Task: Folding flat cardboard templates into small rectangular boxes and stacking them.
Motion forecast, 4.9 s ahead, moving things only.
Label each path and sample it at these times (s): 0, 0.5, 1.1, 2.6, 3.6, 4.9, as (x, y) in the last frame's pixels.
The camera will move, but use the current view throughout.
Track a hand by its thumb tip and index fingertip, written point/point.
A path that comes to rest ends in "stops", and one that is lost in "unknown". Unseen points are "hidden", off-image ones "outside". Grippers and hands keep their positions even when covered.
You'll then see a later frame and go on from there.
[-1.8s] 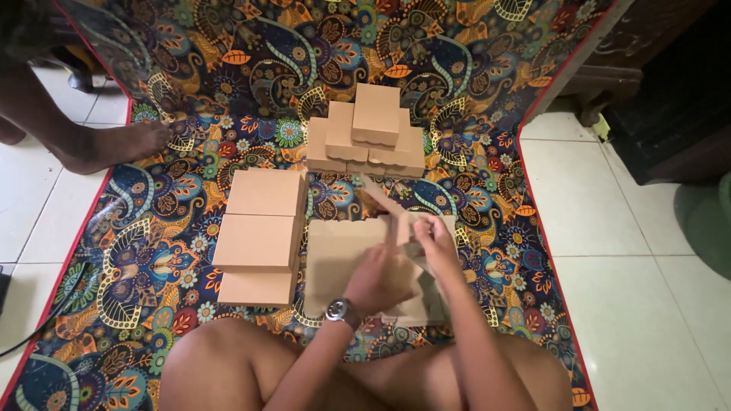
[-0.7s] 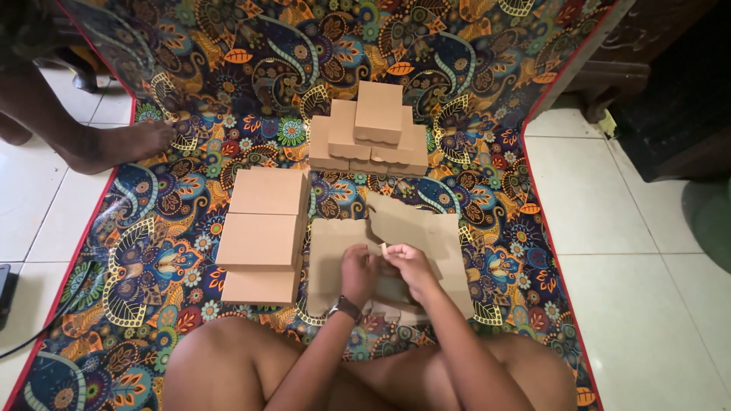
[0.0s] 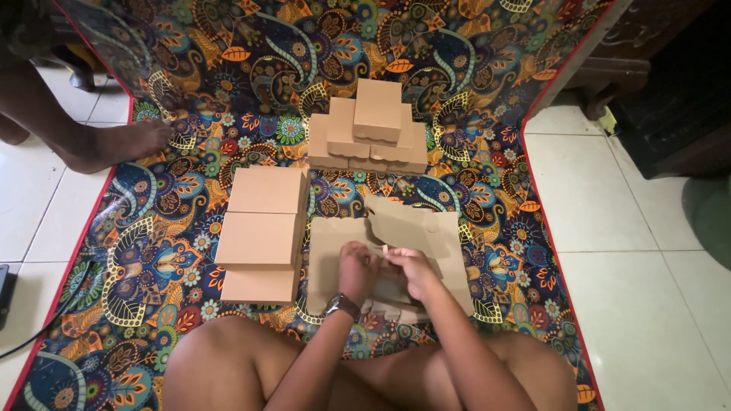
brown cardboard box with scalloped lid: (397, 249) (397, 247) (394, 249) (370, 231) stops
left hand: (374, 259)/(371, 261) (378, 260)/(376, 261) (383, 257)/(382, 250) (360, 240)/(349, 238) (378, 238)/(379, 229) (391, 260)/(394, 246)
right hand: (385, 254)/(385, 252) (386, 255)/(385, 251) (387, 258)/(381, 255) (399, 245)/(413, 234) (382, 270)/(400, 251) (391, 251)/(398, 248)

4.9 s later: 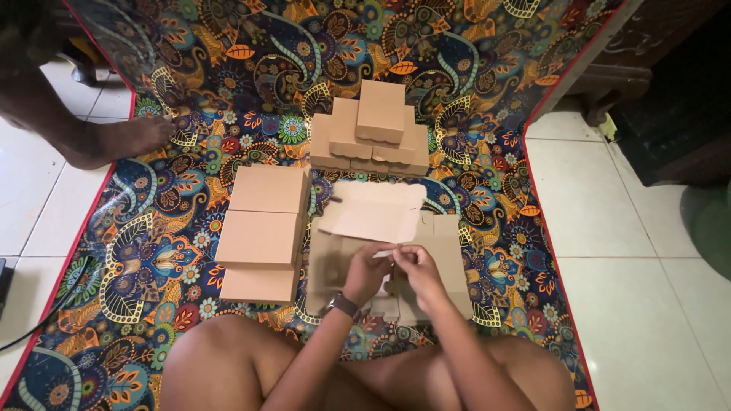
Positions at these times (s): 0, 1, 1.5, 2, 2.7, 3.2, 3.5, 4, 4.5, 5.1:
brown cardboard box with scalloped lid: (368, 234) (378, 249) (381, 249) (364, 243) (363, 240) (365, 238) (365, 236) (367, 237) (372, 237) (389, 231)
left hand: (391, 261)/(394, 247) (340, 233)/(340, 217) (346, 229)/(336, 211) (405, 250)/(392, 252) (392, 251)/(392, 250) (394, 250)/(397, 251) (393, 250)/(397, 246) (394, 250)/(397, 240) (406, 255)/(407, 250) (382, 283)/(379, 285)
right hand: (392, 252)/(398, 249) (418, 238)/(431, 223) (425, 239)/(426, 244) (397, 249)/(403, 252) (404, 245)/(403, 251) (401, 247)/(400, 251) (401, 247)/(401, 251) (400, 249)/(399, 246) (393, 247)/(410, 231) (413, 238)/(433, 225)

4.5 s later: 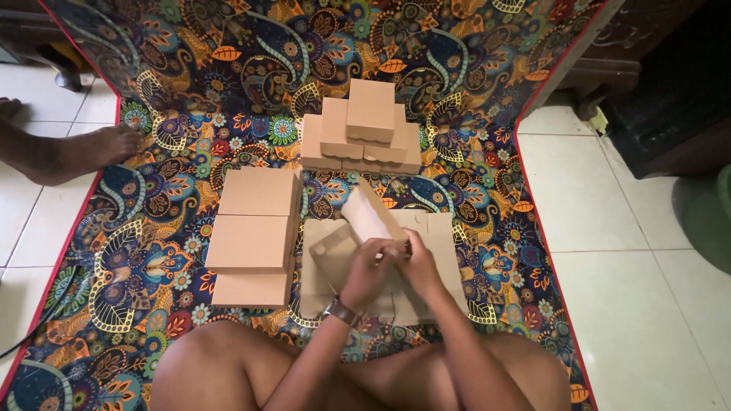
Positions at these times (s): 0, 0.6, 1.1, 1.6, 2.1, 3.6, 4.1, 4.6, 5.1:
brown cardboard box with scalloped lid: (361, 236) (379, 230) (386, 248) (387, 253) (399, 249) (399, 244) (381, 239) (373, 246) (372, 245)
left hand: (395, 253)/(396, 248) (374, 282)/(370, 284) (407, 281)/(397, 277) (351, 235)/(350, 219) (366, 243)/(368, 232) (363, 241)/(363, 231) (346, 226)/(350, 217) (339, 233)/(341, 222) (337, 229)/(339, 215)
right hand: (382, 246)/(399, 229) (402, 236)/(422, 222) (427, 237)/(426, 219) (428, 238)/(430, 216) (383, 238)/(380, 246) (386, 274)/(366, 241) (410, 236)/(422, 212) (407, 248)/(410, 224) (410, 241)/(408, 226)

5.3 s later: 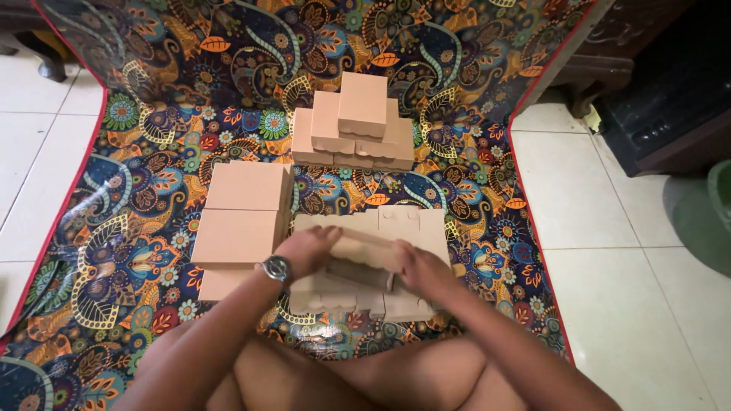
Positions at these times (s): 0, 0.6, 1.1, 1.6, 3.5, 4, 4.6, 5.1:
brown cardboard box with scalloped lid: (363, 256) (361, 260) (363, 264) (364, 234) (217, 191) (225, 190) (224, 197) (224, 197)
left hand: (329, 249)/(338, 232) (324, 263)/(333, 256) (331, 291)/(333, 254) (333, 255)/(331, 226) (235, 232)/(233, 183) (254, 236)/(251, 190) (344, 302)/(350, 268) (331, 306)/(341, 283)
right hand: (403, 268)/(398, 252) (387, 289)/(379, 275) (381, 300)/(379, 280) (383, 266)/(386, 246) unknown

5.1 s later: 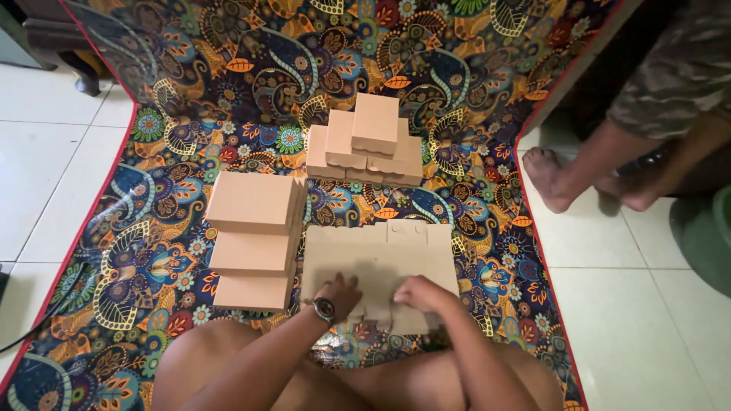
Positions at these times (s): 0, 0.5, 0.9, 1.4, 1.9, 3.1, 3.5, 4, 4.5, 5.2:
flat cardboard box template: (380, 273) (382, 275) (381, 276) (381, 273) (395, 247) (367, 264) (370, 266) (371, 268) (368, 267) (363, 265)
left hand: (341, 318)/(352, 295) (349, 307)/(350, 302) (343, 294)/(341, 296) (366, 306)/(364, 286) (379, 323)/(377, 298) (338, 270)/(339, 271) (342, 283)/(342, 269) (345, 306)/(349, 291) (344, 301)/(351, 283) (346, 312)/(349, 295)
right hand: (396, 304)/(404, 309) (409, 310)/(409, 306) (408, 303)/(409, 304) (410, 296)/(409, 294) (447, 255)/(450, 253) (408, 300)/(416, 282) (400, 295)/(404, 281) (393, 312)/(380, 290) (382, 304)/(379, 295) (374, 278)/(383, 270)

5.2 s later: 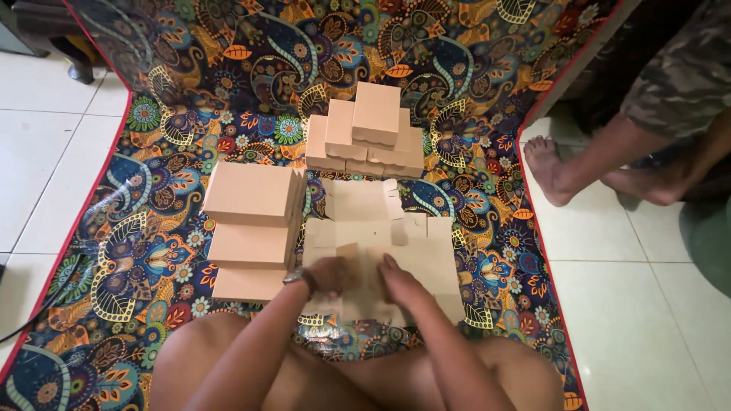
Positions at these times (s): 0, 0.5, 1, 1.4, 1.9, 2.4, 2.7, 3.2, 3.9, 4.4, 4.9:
flat cardboard box template: (363, 251) (363, 250) (369, 254) (372, 256) (371, 254) (370, 260) (374, 263) (372, 280) (370, 280) stops
left hand: (345, 297)/(348, 281) (343, 297)/(353, 266) (346, 293)/(351, 276) (354, 256)/(329, 229) (350, 278)/(356, 263) (344, 268)/(343, 267) (347, 257)/(346, 256) (330, 257)/(324, 250) (350, 263)/(352, 249) (352, 247)/(338, 224) (353, 247)/(350, 226)
right hand: (374, 264)/(383, 256) (390, 295)/(380, 270) (391, 295)/(383, 279) (406, 268)/(405, 249) (384, 270)/(385, 261) (392, 277)/(387, 262) (413, 264)/(402, 257) (417, 258)/(415, 247) (400, 265)/(386, 246) (391, 258)/(385, 242) (384, 255)/(382, 240)

